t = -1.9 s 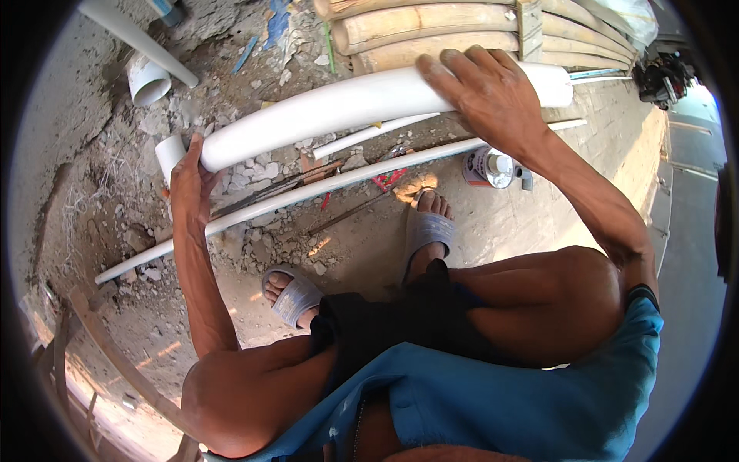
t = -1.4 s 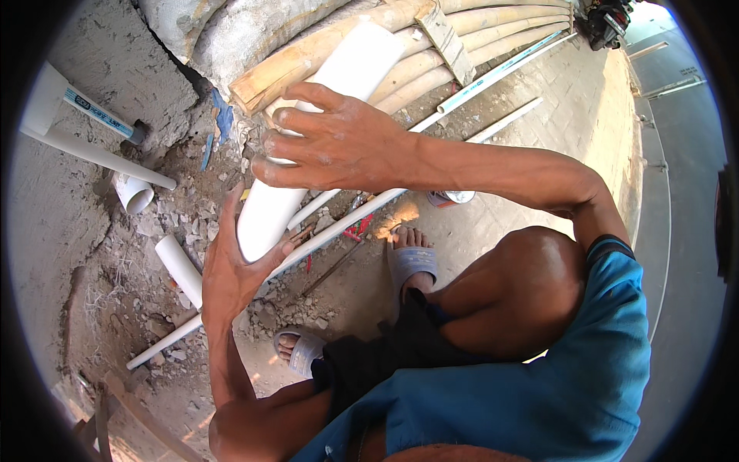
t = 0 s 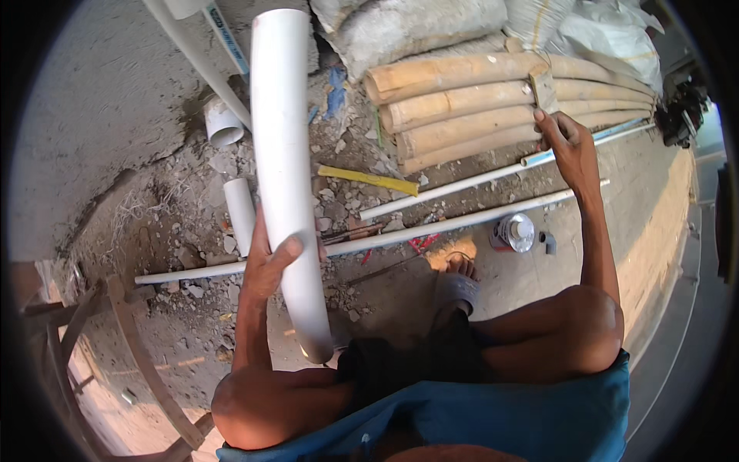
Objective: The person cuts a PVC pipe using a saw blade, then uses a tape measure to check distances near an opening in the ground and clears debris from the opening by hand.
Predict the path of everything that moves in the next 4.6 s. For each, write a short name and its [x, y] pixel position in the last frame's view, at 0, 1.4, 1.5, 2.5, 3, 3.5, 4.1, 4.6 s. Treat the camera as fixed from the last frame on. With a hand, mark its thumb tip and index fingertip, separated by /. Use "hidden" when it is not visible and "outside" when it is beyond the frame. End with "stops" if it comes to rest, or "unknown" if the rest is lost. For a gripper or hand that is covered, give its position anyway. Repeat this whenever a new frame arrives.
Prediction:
long wide white PVC pipe: [285, 191] [350, 261] [352, 263] [205, 72] [181, 105] [109, 281] [139, 293] [168, 330]
yellow-handled hammer: [369, 179] [369, 179] [369, 179] [369, 179] [369, 179] [331, 175] [356, 192] [375, 308]
left hand: [295, 238]/[297, 204] [347, 298]/[328, 272] [349, 299]/[330, 274] [236, 81]/[204, 76] [201, 104]/[173, 104] [76, 286]/[73, 292] [105, 301]/[99, 294] [127, 321]/[136, 316]
right hand: [539, 112]/[543, 136] [500, 237]/[511, 224] [504, 239]/[515, 226] [505, 240]/[515, 223] [510, 236]/[520, 216] [353, 194]/[350, 173] [360, 209]/[381, 203] [388, 289]/[385, 276]

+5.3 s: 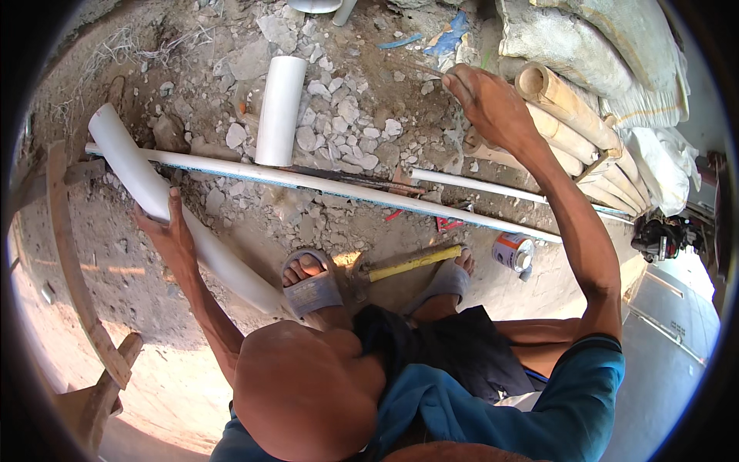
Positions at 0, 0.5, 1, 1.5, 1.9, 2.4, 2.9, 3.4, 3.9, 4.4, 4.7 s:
thin metal chisel: [425, 69] [443, 49] [416, 49] [399, 51] [406, 72] [415, 102] [408, 64] [400, 28] [402, 61] [398, 26] [418, 105]
right hand: [442, 88]/[450, 80] [456, 45]/[431, 42] [429, 28]/[430, 23] [423, 43]/[426, 40] [412, 26]/[413, 25] [448, 82]/[447, 76] [397, 27]/[397, 27] [426, 38]/[433, 34] [432, 65]/[431, 62] [417, 38]/[420, 36] [448, 99]/[451, 93]

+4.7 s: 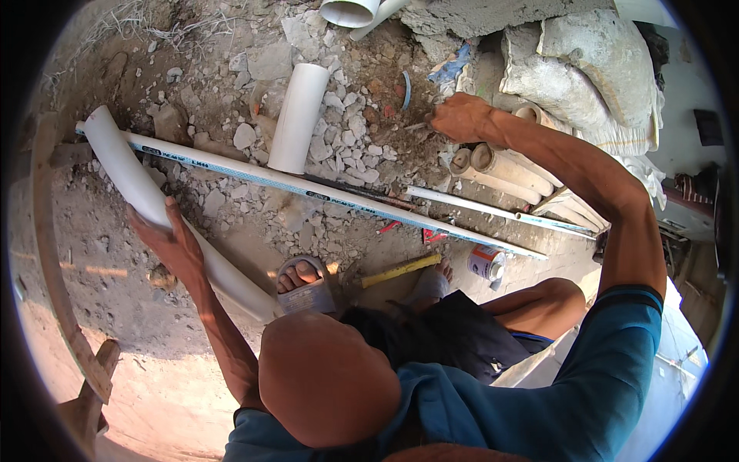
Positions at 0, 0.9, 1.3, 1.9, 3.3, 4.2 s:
long wide white PVC pipe: [172, 224] [169, 222] [172, 223] [171, 225] [173, 205] [173, 205]
thin metal chisel: [416, 126] [401, 80] [405, 73] [410, 64] [394, 97] [409, 40]
left hand: [171, 197]/[130, 207] [170, 197]/[132, 208] [171, 196]/[133, 204] [169, 199]/[130, 208] outside outside
right hand: [446, 123]/[448, 118] [418, 87]/[415, 81] [415, 46]/[418, 43] [426, 78]/[427, 73] [423, 100]/[422, 98] [429, 57]/[432, 55]

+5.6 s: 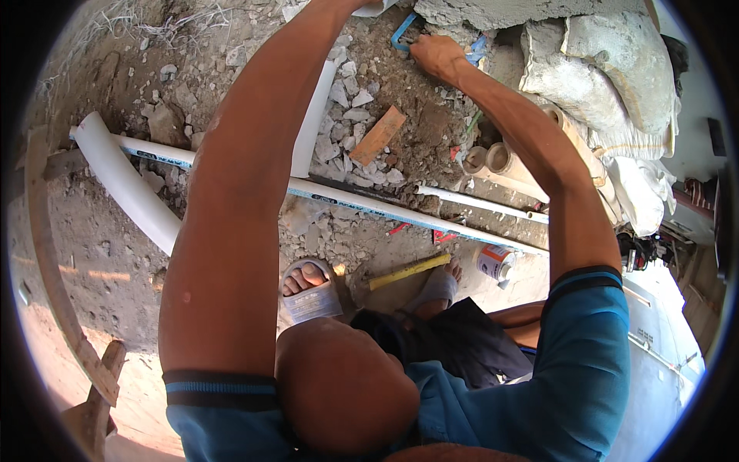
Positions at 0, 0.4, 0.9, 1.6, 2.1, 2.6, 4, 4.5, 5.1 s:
thin metal chisel: [404, 46] [416, 40] [410, 56] [403, 77] [391, 67] hidden [416, 132] stops
curved blue plastic strip: [401, 32] [403, 61] [407, 105] [404, 111] stops
right hand: [418, 61]/[422, 59] [436, 51]/[441, 47] [432, 95]/[436, 91] [427, 71]/[429, 69] [418, 80]/[419, 77] [403, 41]/[407, 38] [394, 36]/[401, 37] [408, 103]/[414, 99] [432, 135]/[442, 144]

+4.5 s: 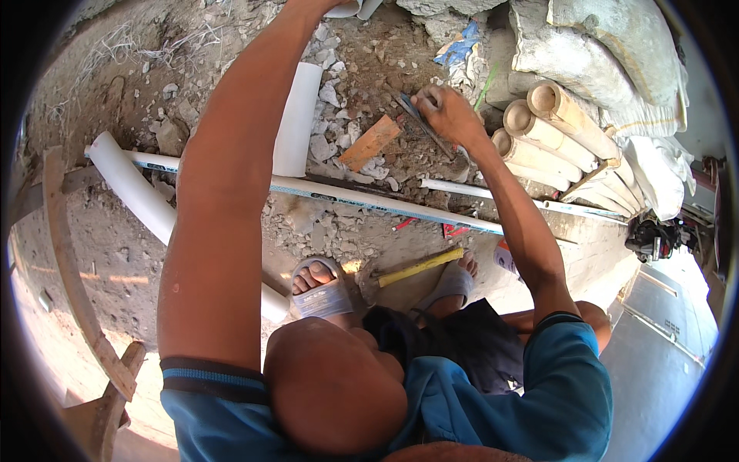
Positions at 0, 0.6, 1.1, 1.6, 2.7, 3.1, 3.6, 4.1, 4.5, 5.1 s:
long wide white PVC pipe: [164, 225] [164, 225] [164, 225] [164, 225] outside outside outside outside [582, 61] [675, 249]
left hand: outside outside outside [301, 132]/[231, 98] [541, 49]/outside [474, 29]/outside unknown
right hand: [416, 100]/[423, 96] [441, 131]/[453, 140] [484, 231]/[481, 216] [459, 233]/[461, 225] [419, 36]/outside [414, 18]/outside [426, 15]/outside [437, 29]/outside [543, 74]/[533, 10] [624, 234]/[613, 155]

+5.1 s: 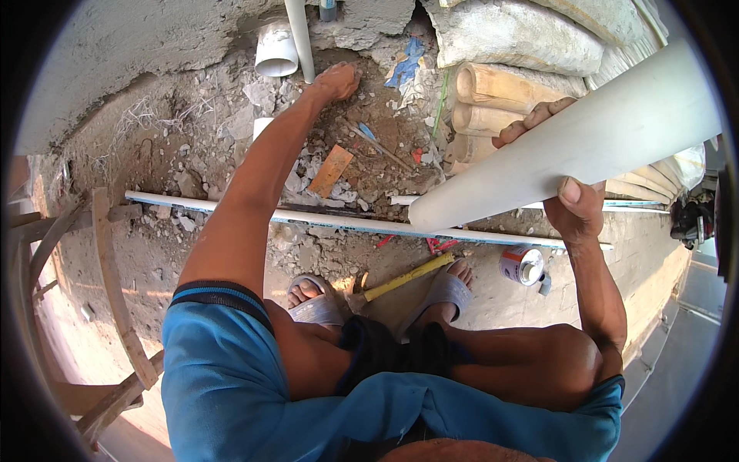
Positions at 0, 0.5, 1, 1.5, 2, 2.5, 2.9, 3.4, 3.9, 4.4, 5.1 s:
long wide white PVC pipe: [566, 150] [552, 149] [557, 152] [563, 169] [441, 20] outside outside [433, 22] [374, 144] [351, 136] [500, 99]
left hand: [360, 75]/[352, 72] [367, 89]/[358, 72] [368, 91]/[358, 83] [372, 127]/[357, 116] [311, 63]/[306, 69] outside outside outside outside outside unknown
right hand: [559, 188]/[536, 103] [560, 183]/[538, 118] [565, 187]/[544, 125] [561, 208]/[537, 131] [382, 63]/[400, 34] [348, 37]/[374, 5] [337, 41]/[361, 4] [388, 113]/[384, 63] [371, 224]/[372, 167] [344, 204]/[349, 146] [438, 122]/[444, 62]

